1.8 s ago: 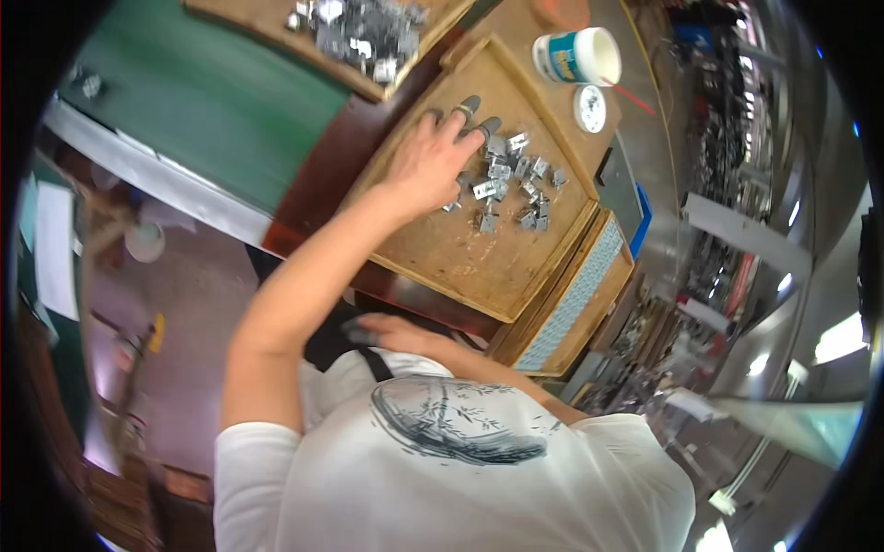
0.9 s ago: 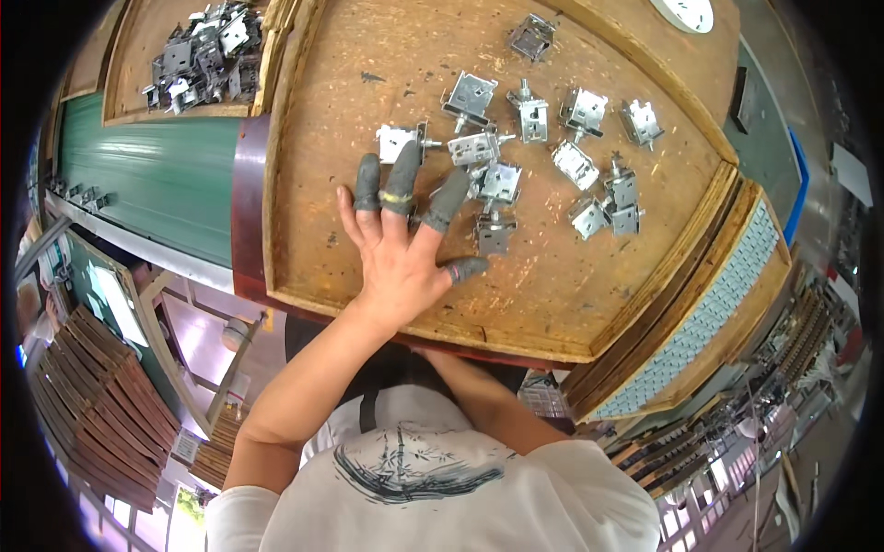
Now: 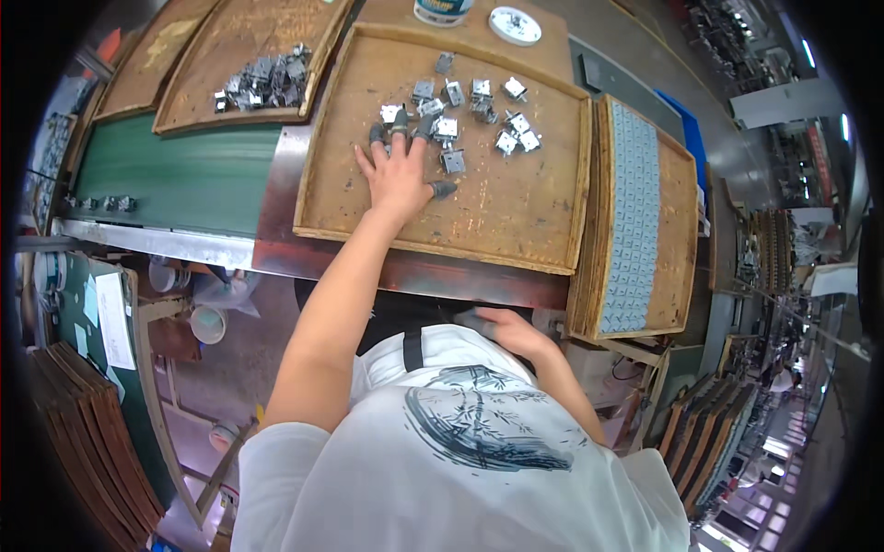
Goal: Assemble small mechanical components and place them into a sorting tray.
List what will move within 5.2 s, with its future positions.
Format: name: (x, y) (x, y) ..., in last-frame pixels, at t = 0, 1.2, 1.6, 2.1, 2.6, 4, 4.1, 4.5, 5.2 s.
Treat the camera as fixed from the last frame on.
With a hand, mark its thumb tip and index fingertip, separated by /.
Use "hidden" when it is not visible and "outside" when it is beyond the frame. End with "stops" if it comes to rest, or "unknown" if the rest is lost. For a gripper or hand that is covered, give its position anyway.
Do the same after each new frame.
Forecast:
small metal switch housing: (453, 161) (453, 161) (462, 151) (474, 139) (427, 180) (458, 227) (457, 230) (453, 231) (333, 169)
small metal switch housing: hidden (406, 74) (405, 117) stops
gray plastic cover: hidden hidden hidden (619, 160) (495, 178) hidden hidden hidden (344, 179)
bunch of metal switch housings: (463, 110) (470, 85) (465, 77) stops
left hand: (427, 184)/(420, 143) (445, 121)/(447, 102) (485, 160)/(489, 133) (476, 154)/(474, 144) (434, 203)/(432, 173) (463, 262)/(468, 195) (459, 268)/(466, 199) (451, 268)/(467, 201) (335, 183)/(332, 161)
right hand: (470, 320)/(461, 313) (659, 149)/(658, 152) (653, 137)/(660, 136) (617, 154)/(613, 142) (488, 190)/(488, 167) (447, 261)/(467, 251) (447, 263)/(466, 252) (437, 260)/(456, 250) (530, 172)/(554, 156)

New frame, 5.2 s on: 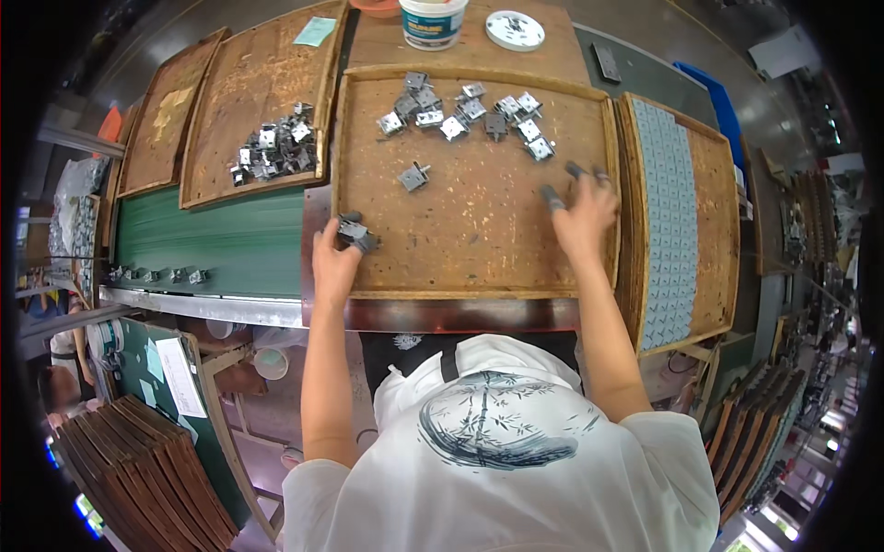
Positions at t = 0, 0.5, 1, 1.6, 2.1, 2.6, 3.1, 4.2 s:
large shallow wooden tray: (477, 182) (462, 188) (464, 173) stops
small metal switch housing: (354, 232) (342, 234) (367, 211) (592, 257) (603, 258) stops
small metal switch housing: (413, 177) (413, 177) (413, 177) (413, 177) (413, 177) (396, 166) (471, 201) (528, 260)
gray plastic cover: (366, 241) (356, 244) (379, 218) (594, 266) (604, 266) stops
gray plastic cover: hidden hidden hidden hidden hidden (646, 181) (585, 226) (536, 266)
left hand: (360, 240)/(352, 218) (355, 245)/(345, 221) (371, 231)/(357, 198) (575, 268)/(577, 248) (521, 232)/(522, 196) (394, 177)/(377, 160) (481, 207)/(473, 182) (516, 289)/(522, 229)
right hand: (551, 192)/(573, 171) (587, 206)/(613, 188) (598, 208)/(611, 193) (705, 193)/(700, 184) (677, 129)/(679, 127) (645, 167)/(642, 157) (577, 218)/(577, 201) (530, 280)/(545, 263)

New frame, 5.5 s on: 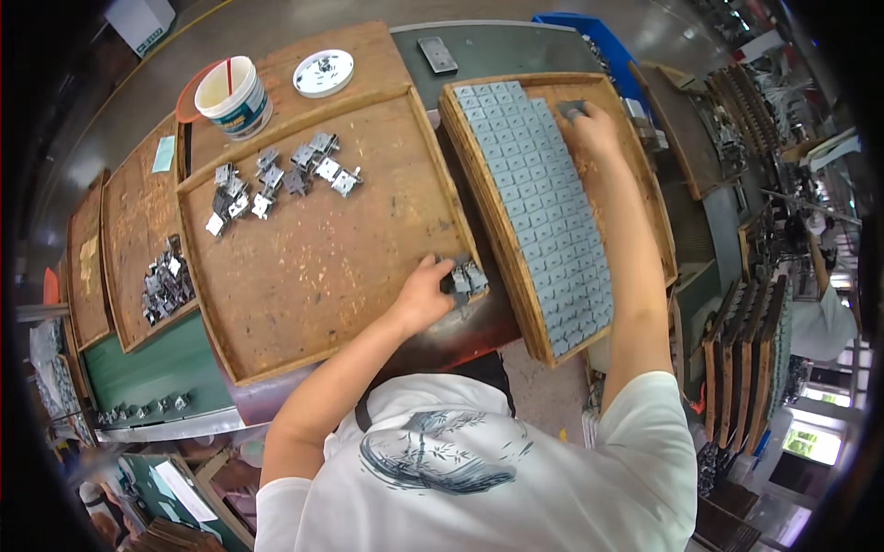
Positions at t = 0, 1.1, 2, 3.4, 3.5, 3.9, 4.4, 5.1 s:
small metal switch housing: (181, 402) (187, 388) (347, 360) (447, 283) stops
gray plastic cover: hidden (479, 188) (369, 357) (449, 291) stops
gray plastic cover: hidden hidden hidden hidden hidden hidden (480, 206) (404, 286)
left hand: (449, 296)/(450, 271) (193, 378)/(189, 373) (358, 361)/(355, 326) (436, 298)/(442, 267) (433, 302)/(439, 268) (311, 293)/(302, 274) (168, 272)/(155, 263) (219, 329)/(217, 290)
right hand: (569, 110)/(569, 107) (486, 182)/(479, 159) (406, 346)/(403, 329) (571, 119)/(573, 123) (553, 110)/(557, 113) (569, 97)/(573, 96) (470, 199)/(467, 182) (394, 287)/(393, 270)

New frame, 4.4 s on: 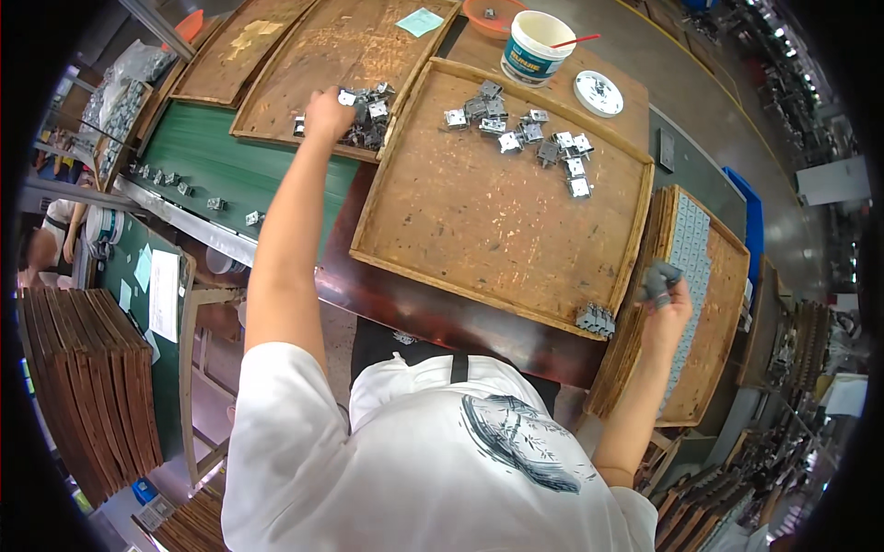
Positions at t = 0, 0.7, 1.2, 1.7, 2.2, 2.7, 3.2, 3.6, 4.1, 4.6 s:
small metal switch housing: hidden (442, 205) (507, 290) (524, 317) (517, 309) (526, 356) (536, 330) (541, 321) (533, 306) (533, 304)
gray plastic cover: (655, 283) (597, 297) (579, 318) (547, 330) (526, 320) (539, 331) (552, 343) (556, 334) (549, 325) (547, 318)
left hand: (345, 110)/(338, 93) (427, 201)/(442, 170) (512, 307)/(520, 270) (515, 338)/(531, 302) (504, 330)/(535, 288) (521, 373)/(560, 335) (532, 344)/(552, 314) (533, 332)/(547, 306) (526, 320)/(538, 290) (524, 314)/(536, 286)
right hand: (654, 275)/(657, 262) (593, 292)/(597, 281) (572, 326)/(584, 300) (544, 346)/(563, 329) (523, 333)/(538, 320) (509, 370)/(523, 352) (542, 355)/(561, 337) (551, 348)/(566, 329) (548, 340)/(560, 321) (549, 335)/(560, 323)

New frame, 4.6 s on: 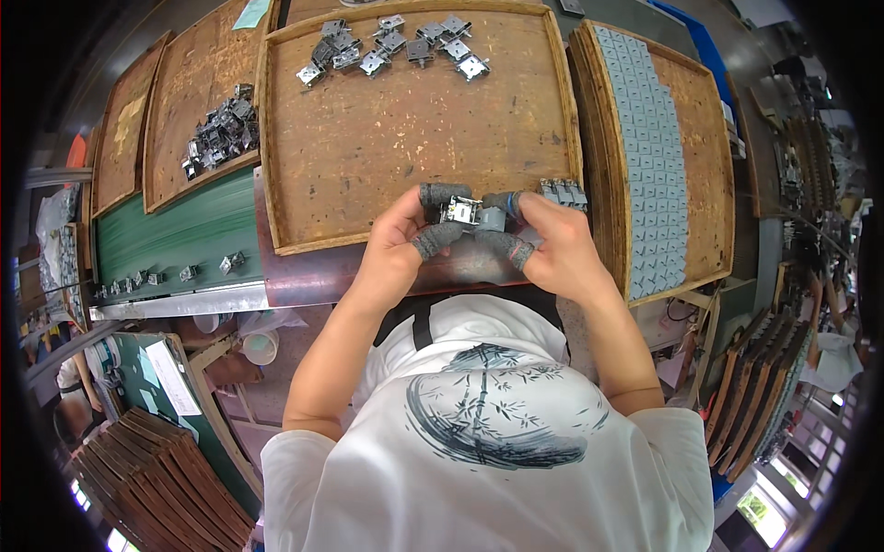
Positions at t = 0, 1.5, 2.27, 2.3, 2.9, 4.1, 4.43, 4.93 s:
small metal switch housing: (463, 211) (442, 223) (446, 205) (445, 203) (456, 237) (480, 221) (479, 215) (481, 236)
gray plastic cover: (490, 219) (442, 218) (452, 201) (452, 200) hidden (511, 219) stops
left hand: (456, 227)/(457, 190) (411, 246)/(418, 205) (433, 228)/(436, 186) (432, 231)/(435, 185) (489, 265)/(486, 189) (462, 241)/(495, 199) (478, 249)/(493, 196) (517, 265)/(513, 197)
right hand: (501, 237)/(508, 218) (467, 233)/(462, 214) (479, 221)/(477, 208) (477, 219)/(474, 206) (473, 261)/(483, 234) (524, 237)/(527, 225) (518, 229)/(521, 216) (493, 252)/(508, 231)

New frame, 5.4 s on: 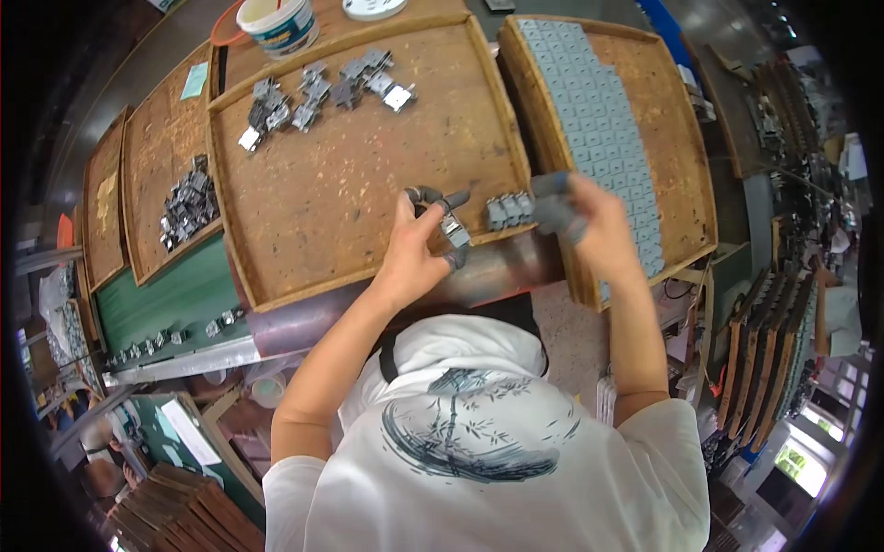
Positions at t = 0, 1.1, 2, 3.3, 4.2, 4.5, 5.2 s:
small metal switch housing: (452, 226) (487, 212) stops
small metal switch housing: (232, 317) (240, 317) (234, 290) (236, 253) (241, 193) (278, 223) (373, 273)
gray plastic cover: (459, 237) hidden hidden hidden hidden hidden (478, 227)
gray plastic cover: hidden hidden (418, 158) (424, 184) (430, 195) (436, 202) (406, 263)
left hand: (460, 249)/(464, 201) (237, 326)/(221, 329) (250, 289)/(229, 290) (254, 243)/(235, 241) (255, 200)/(235, 180) (294, 228)/(280, 198) (379, 290)/(366, 250)
right hand: (541, 207)/(542, 196) (590, 54)/(592, 35) (400, 160)/(396, 147) (408, 185)/(402, 173) (420, 195)/(419, 177) (427, 203)/(424, 185) (422, 278)/(429, 256)

